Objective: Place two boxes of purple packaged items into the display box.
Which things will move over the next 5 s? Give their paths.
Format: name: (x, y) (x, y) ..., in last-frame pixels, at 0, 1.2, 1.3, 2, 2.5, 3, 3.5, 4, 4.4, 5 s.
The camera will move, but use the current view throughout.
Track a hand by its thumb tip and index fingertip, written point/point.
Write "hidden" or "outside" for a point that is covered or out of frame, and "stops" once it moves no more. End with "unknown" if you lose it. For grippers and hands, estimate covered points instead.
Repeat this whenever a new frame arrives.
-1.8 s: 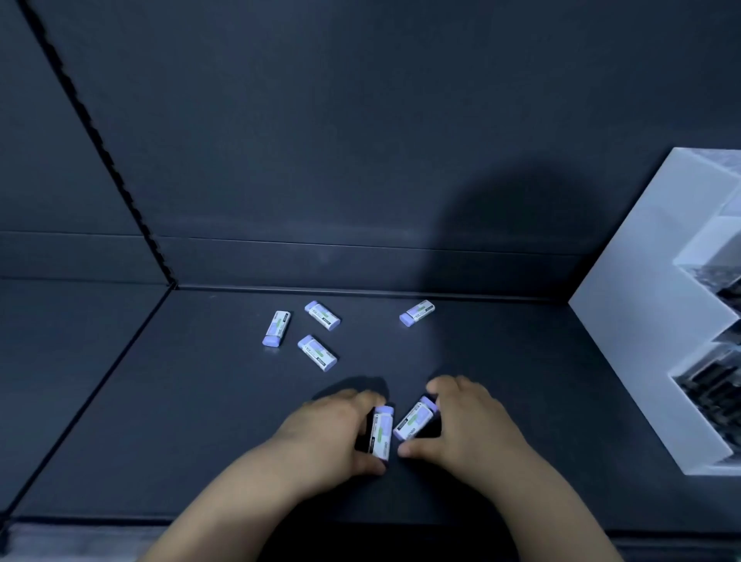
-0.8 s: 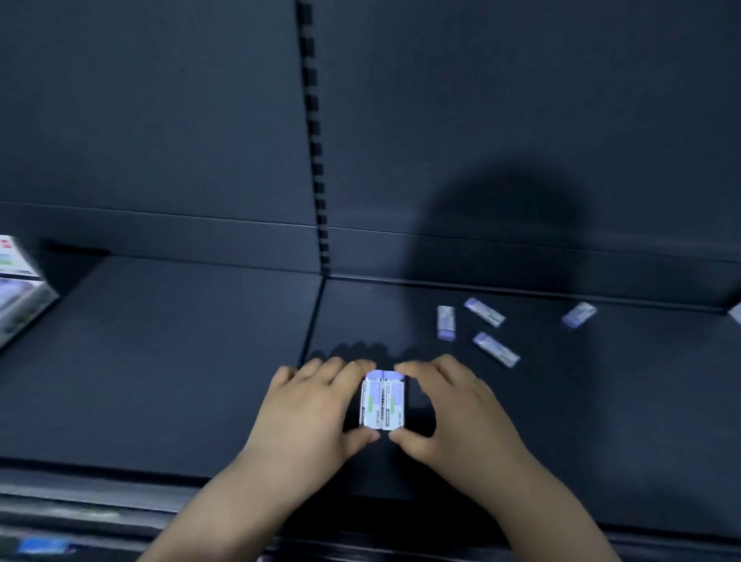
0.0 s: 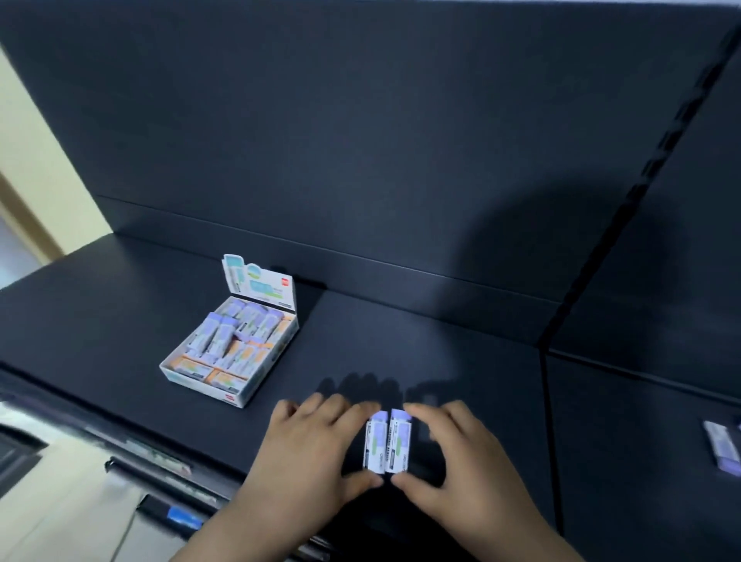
purple packaged eraser: (375, 442) (240, 342) stops
purple packaged eraser: (398, 440) (259, 345) stops
purple packaged eraser: (722, 447) (722, 447) (722, 447) (722, 447) (722, 447) (722, 447) (722, 447) (722, 447) (724, 448) (715, 471)
left hand: (385, 488)/(377, 412) (208, 364)/(236, 310) (216, 368)/(240, 310) (308, 367)/(325, 338) (477, 455)/(470, 411) (560, 482)/(550, 433) (691, 514)/(650, 462) outside outside/(716, 431) (704, 452)/(738, 440)
right hand: (392, 483)/(391, 398) (238, 350)/(287, 303) (236, 353)/(283, 305) (305, 371)/(340, 320) (476, 464)/(493, 396) (579, 516)/(601, 447) (724, 529)/(734, 458) outside outside outside

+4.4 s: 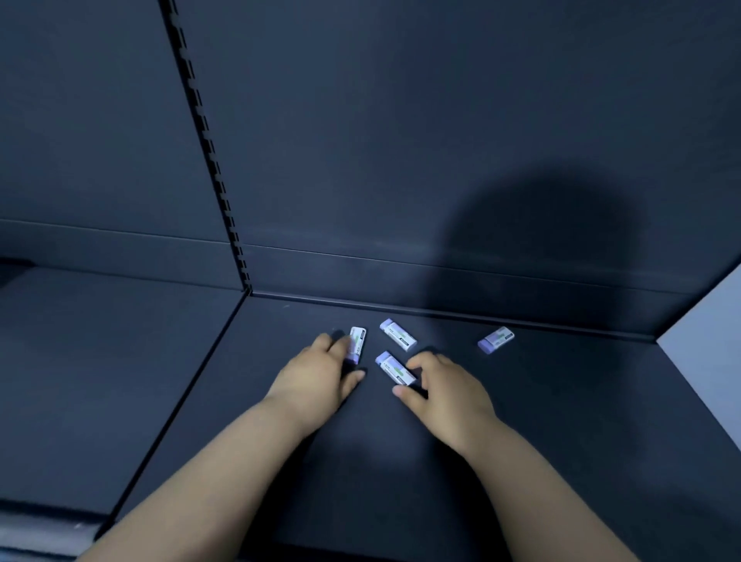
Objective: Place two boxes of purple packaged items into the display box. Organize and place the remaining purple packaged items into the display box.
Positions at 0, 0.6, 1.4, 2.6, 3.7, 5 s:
purple packaged eraser: (355, 345) (346, 365) (361, 377) (47, 355) outside hidden
purple packaged eraser: (396, 370) (397, 368) (387, 372) (93, 355) outside outside
left hand: (363, 366)/(352, 333) (330, 351)/(358, 336) (367, 404)/(365, 337) (57, 398)/(77, 327) outside outside
right hand: (394, 382)/(404, 360) (391, 381)/(415, 376) (376, 395)/(391, 349) (57, 390)/(84, 314) outside outside

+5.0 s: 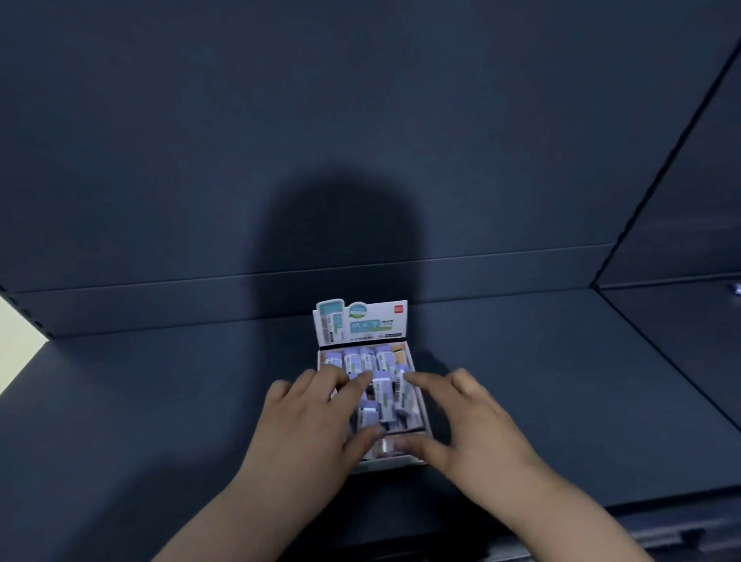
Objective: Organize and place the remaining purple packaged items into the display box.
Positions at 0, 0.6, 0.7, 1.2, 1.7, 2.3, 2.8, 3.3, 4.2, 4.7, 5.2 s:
purple packaged eraser: outside outside outside outside outside outside outside outside outside outside (643, 361)
left hand: (378, 427)/(363, 381) (723, 444)/(664, 398) outside/(694, 400) outside/(729, 391) outside outside outside outside/(737, 279) outside outside (721, 386)/(647, 337)
right hand: (387, 437)/(398, 360) outside outside outside outside outside outside outside outside outside outside/(711, 308)

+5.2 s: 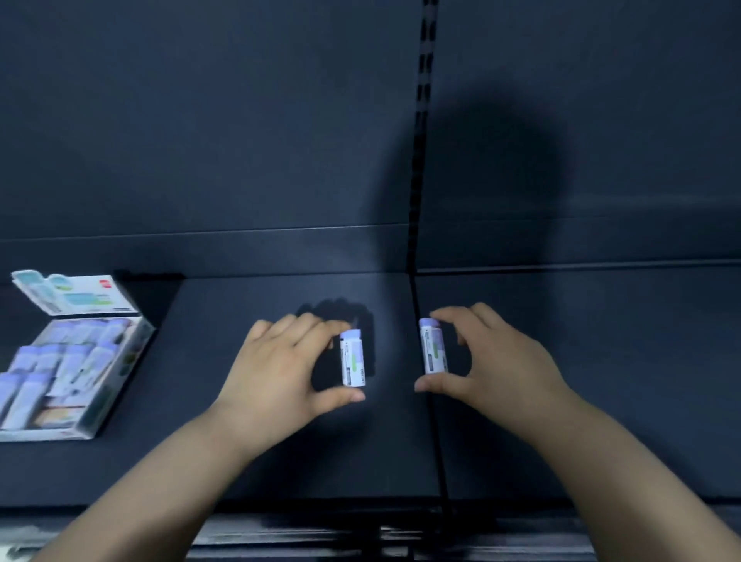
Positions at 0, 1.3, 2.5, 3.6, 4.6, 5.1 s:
purple packaged eraser: (352, 357) (11, 388) outside stops
purple packaged eraser: (433, 346) outside outside stops
white cardboard display box: (64, 369) (64, 369) (65, 373) (48, 388) stops
left hand: (368, 393)/(349, 332) (14, 421)/(53, 362) (31, 340)/(31, 365) (15, 349)/(16, 370) outside/(41, 329) outside/(39, 334)
right hand: (408, 383)/(423, 305) outside/(70, 341) (127, 335)/(139, 347) (129, 352)/(124, 376) (43, 343)/(56, 329) (40, 348)/(54, 343)

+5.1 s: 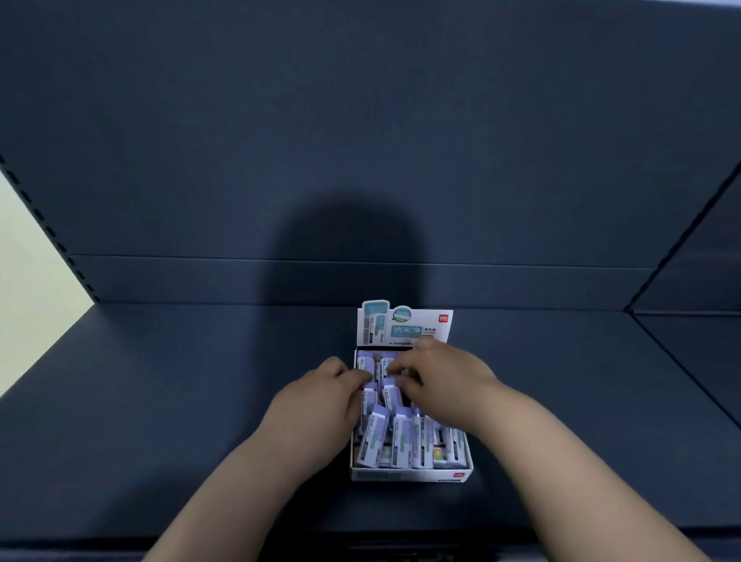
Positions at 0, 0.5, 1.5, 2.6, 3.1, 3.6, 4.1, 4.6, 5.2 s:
purple packaged eraser: (440, 390) (440, 390) (440, 390) (440, 390) (440, 390) (440, 390) (437, 395) (437, 371) (437, 370)
left hand: (363, 378)/(375, 354) (398, 410)/(396, 378) (369, 406)/(331, 422) (362, 363)/(395, 346) (368, 355)/(406, 342) (366, 359)/(415, 335) (365, 362)/(420, 327) (362, 431)/(414, 383) (325, 436)/(378, 387)
right hand: (394, 367)/(381, 363) (402, 385)/(398, 372) (384, 436)/(386, 401) (429, 360)/(393, 350) (405, 365)/(395, 360) (441, 369)/(418, 359) (427, 414)/(426, 366) (425, 392)/(432, 357) (429, 385)/(429, 350)

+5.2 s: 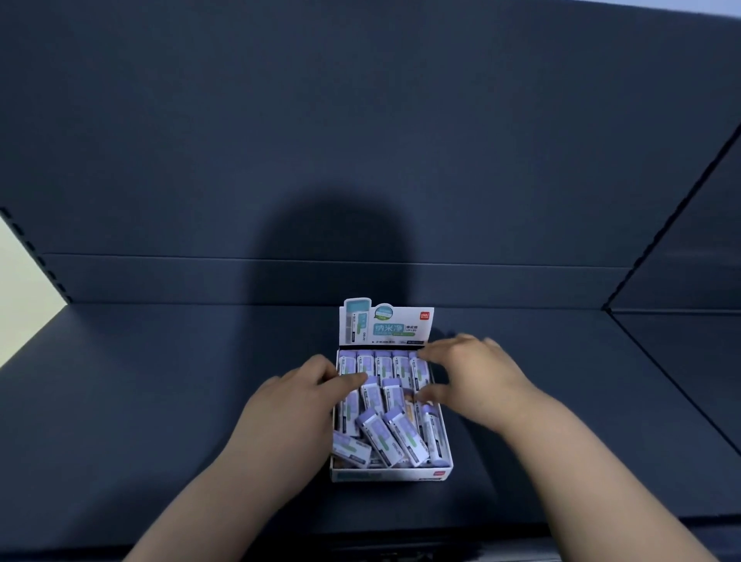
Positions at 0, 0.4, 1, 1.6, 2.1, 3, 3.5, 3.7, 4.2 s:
purple packaged eraser: (394, 395) (394, 395) (394, 395) (394, 395) (394, 395) (406, 413) stops
purple packaged eraser: (406, 436) (406, 436) (406, 436) (406, 436) (405, 438) (452, 397) (448, 378) (448, 376) (431, 402)
purple packaged eraser: (433, 435) (433, 435) (430, 432) (428, 413) (426, 414) (426, 414) (426, 414) (426, 414) hidden
left hand: (306, 437)/(359, 387) (325, 451)/(364, 401) (317, 463)/(346, 410) (324, 468)/(350, 418) (329, 470)/(353, 421) (357, 467)/(395, 426) (406, 436)/(391, 439) (406, 429)/(396, 429) (337, 457)/(366, 435)
right hand: (411, 384)/(412, 349) (410, 377)/(413, 344) (428, 468)/(416, 401) (414, 433)/(412, 368) (397, 450)/(412, 426) (441, 406)/(465, 432) (442, 384)/(452, 404) (443, 382)/(456, 402) (424, 406)/(444, 430)

